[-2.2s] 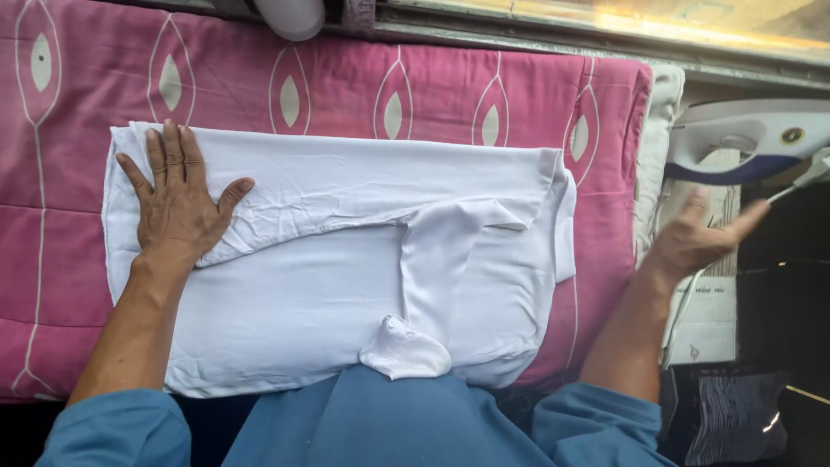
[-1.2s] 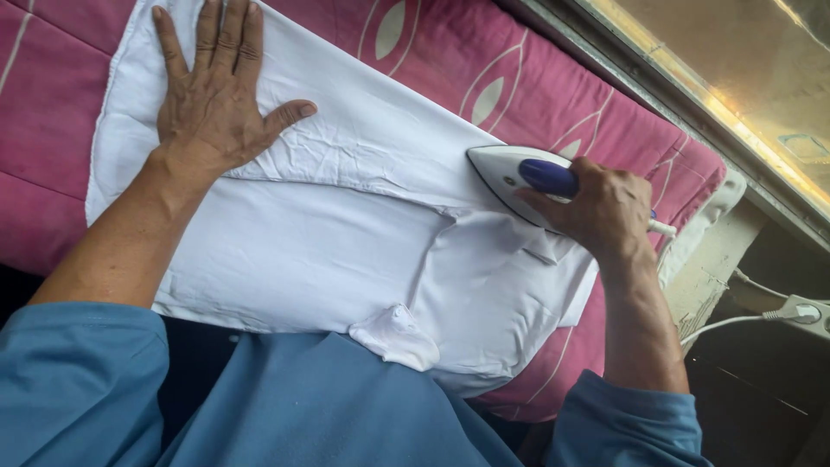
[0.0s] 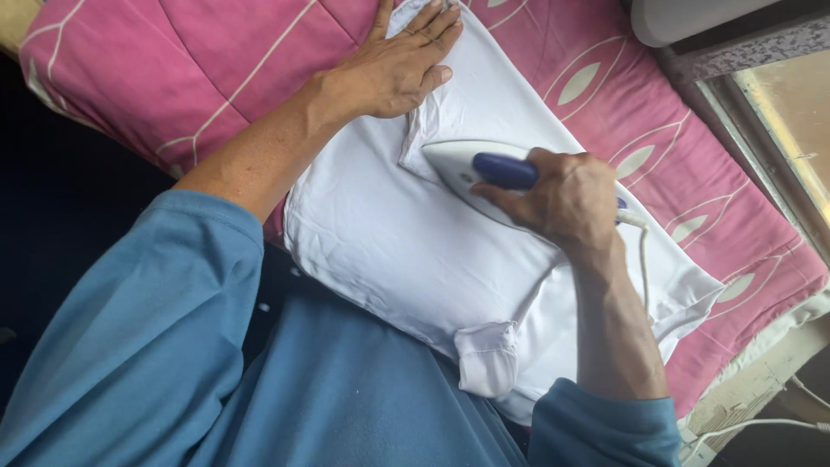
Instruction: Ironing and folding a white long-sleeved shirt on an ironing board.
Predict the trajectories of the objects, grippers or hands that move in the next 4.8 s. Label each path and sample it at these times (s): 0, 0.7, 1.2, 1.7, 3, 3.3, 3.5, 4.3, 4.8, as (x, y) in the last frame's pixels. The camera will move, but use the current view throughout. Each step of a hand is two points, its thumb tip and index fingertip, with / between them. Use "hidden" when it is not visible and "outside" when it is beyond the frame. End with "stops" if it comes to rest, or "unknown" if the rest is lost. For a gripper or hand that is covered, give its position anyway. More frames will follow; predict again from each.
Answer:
white long-sleeved shirt: (486, 240) (507, 222) (451, 181) (451, 181) (451, 181) (451, 181) (451, 181) (450, 193) (455, 186)
white and blue clothes iron: (508, 185) (403, 167) (440, 96) (370, 10) (498, 168) (482, 140) (609, 167) (482, 101) (464, 101)
left hand: (441, 66)/(453, 27) (414, 5)/(395, 22) outside outside unknown
right hand: (484, 188)/(528, 172) (382, 151)/(424, 175) (451, 56)/(462, 114) outside/(395, 33) (473, 186)/(520, 170) (458, 166)/(501, 143) (595, 187)/(622, 153) (462, 109)/(505, 105) (448, 109)/(485, 100)

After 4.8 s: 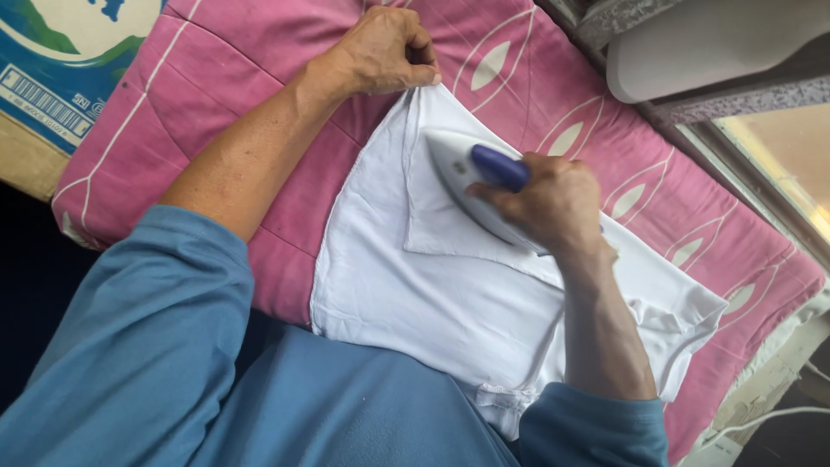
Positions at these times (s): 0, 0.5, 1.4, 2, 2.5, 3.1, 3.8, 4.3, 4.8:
white long-sleeved shirt: (499, 270) (496, 295) (529, 270) (511, 280) (516, 268) (497, 275) (514, 266) (544, 300) (566, 299)
white and blue clothes iron: (495, 185) (443, 222) (602, 227) (482, 222) (666, 281) (498, 219) (509, 183) (456, 161) (690, 279)
left hand: (430, 78)/(428, 72) (426, 75)/(428, 67) (430, 65)/(427, 53) (420, 63)/(424, 51) (423, 66)/(424, 50) (427, 64)/(427, 56) (417, 55)/(418, 47) (436, 50)/(436, 33) (437, 57)/(447, 52)
right hand: (479, 190)/(510, 176) (432, 242)/(471, 235) (594, 238)/(619, 224) (476, 244)/(502, 227) (661, 285)/(691, 285) (478, 238)/(510, 232) (496, 191)/(531, 182) (463, 185)/(492, 169) (692, 285)/(721, 286)

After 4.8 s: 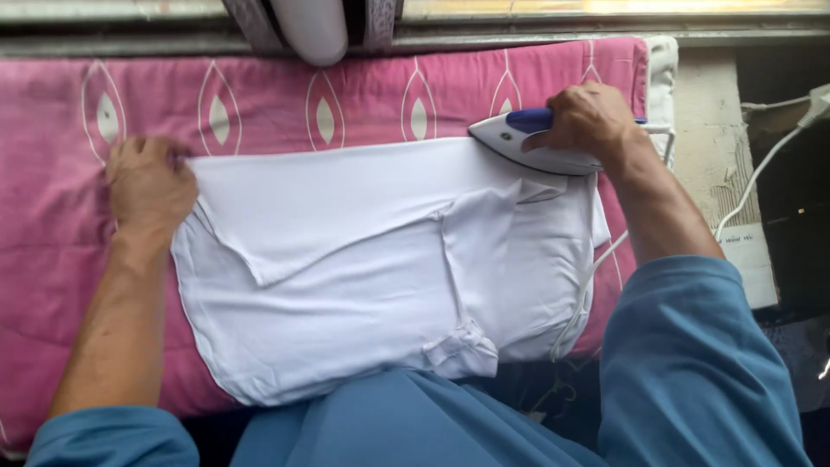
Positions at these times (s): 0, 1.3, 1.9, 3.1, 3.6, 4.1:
white long-sleeved shirt: (389, 253) (390, 230) (464, 250) (423, 243) (387, 249) (383, 241)
white and blue clothes iron: (545, 140) (810, 120) (713, 130) stops
left hand: (177, 165)/(183, 156) (465, 349)/(457, 334) (486, 362)/(449, 336) outside/(380, 414) (175, 273)/(174, 263) (163, 175)/(159, 200)
right hand: (528, 148)/(556, 128) (801, 108)/(806, 120) (729, 138)/(788, 151) (552, 189)/(542, 180) (529, 166)/(535, 164) (505, 147)/(525, 150)

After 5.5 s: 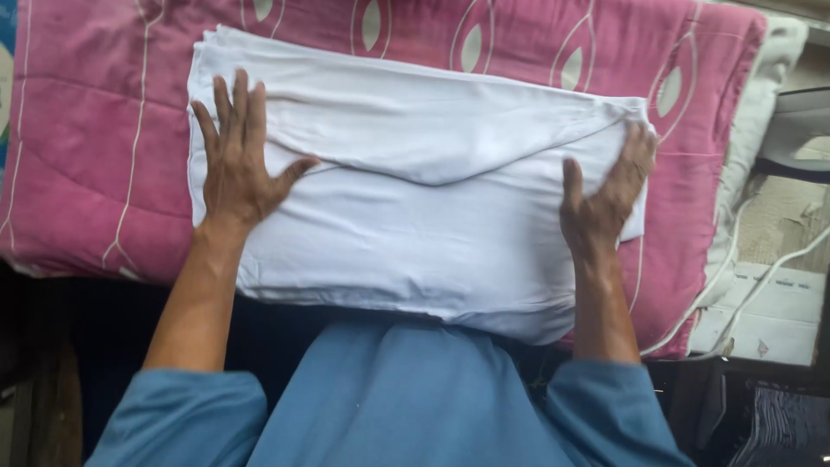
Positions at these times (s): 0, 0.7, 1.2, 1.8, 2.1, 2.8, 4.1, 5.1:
white long-sleeved shirt: (415, 188) (453, 194) (442, 186) (429, 154) (415, 172) (431, 174) (436, 161) (424, 155)
left hand: (319, 163)/(259, 83) (281, 301)/(292, 290) (259, 297)/(287, 289) (273, 152)/(265, 118) (281, 160)/(262, 143) (267, 141)/(259, 134) (323, 161)/(291, 112) (355, 204)/(320, 121)
right hand: (563, 158)/(633, 126) (531, 345)/(555, 348) (558, 377)/(555, 363) (599, 215)/(631, 207) (579, 303)/(617, 306) (603, 191)/(612, 191) (608, 258)/(625, 265) (605, 255)/(616, 261)

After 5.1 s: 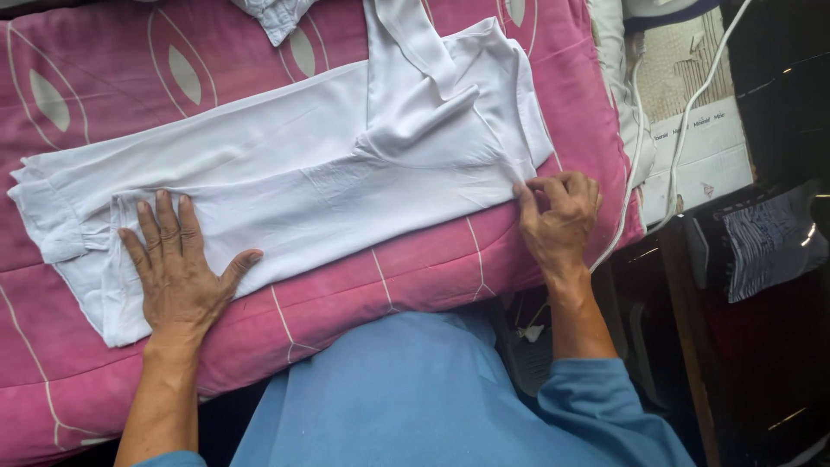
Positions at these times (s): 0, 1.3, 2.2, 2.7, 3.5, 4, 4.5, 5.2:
white long-sleeved shirt: (305, 175) (282, 184) stops
white and blue clothes iron: (668, 9) (668, 9) (492, 223) (358, 215) (487, 206) (513, 245) (390, 244) (329, 230)
left hand: (262, 258)/(180, 196) (343, 253)/(259, 197) (295, 250)/(201, 181) (247, 239)/(177, 184) (251, 244)/(171, 186) (245, 254)/(168, 190) (243, 258)/(164, 195) (231, 240)/(145, 181)
right hand: (519, 183)/(530, 184) (693, 29)/(753, 9) (466, 205)/(515, 213) (345, 206)/(386, 204) (468, 205)/(515, 200) (490, 240)/(539, 234) (375, 246)/(417, 233) (316, 217)/(368, 220)

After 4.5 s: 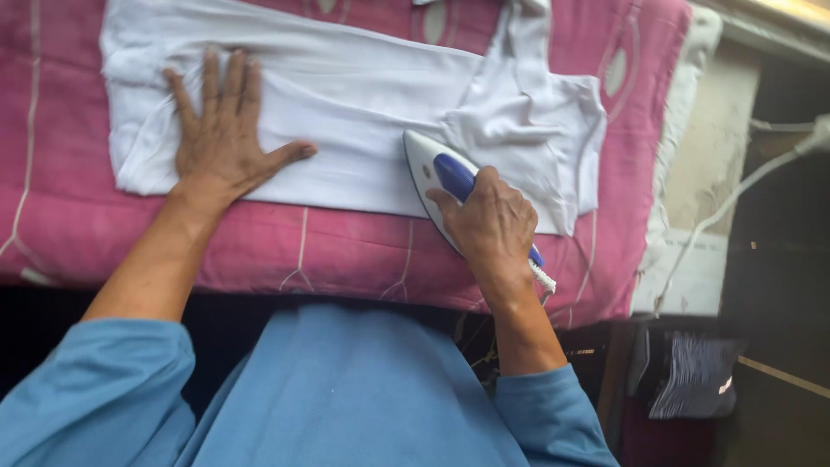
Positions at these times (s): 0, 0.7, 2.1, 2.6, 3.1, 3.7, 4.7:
white long-sleeved shirt: (357, 123) (357, 123) (357, 123) (357, 123) (357, 123) (357, 77) (274, 91)
white and blue clothes iron: (456, 192) (426, 163) (456, 171) (415, 146) (353, 137) (324, 114) (225, 121)
left hand: (312, 150)/(251, 63) (306, 130)/(243, 40) (319, 137)/(257, 44) unknown
right hand: (433, 193)/(475, 197) (395, 143)/(439, 166) (424, 169)/(480, 174) (378, 140)/(445, 141) (316, 137)/(379, 130) (294, 131)/(335, 99) (217, 172)/(223, 126)

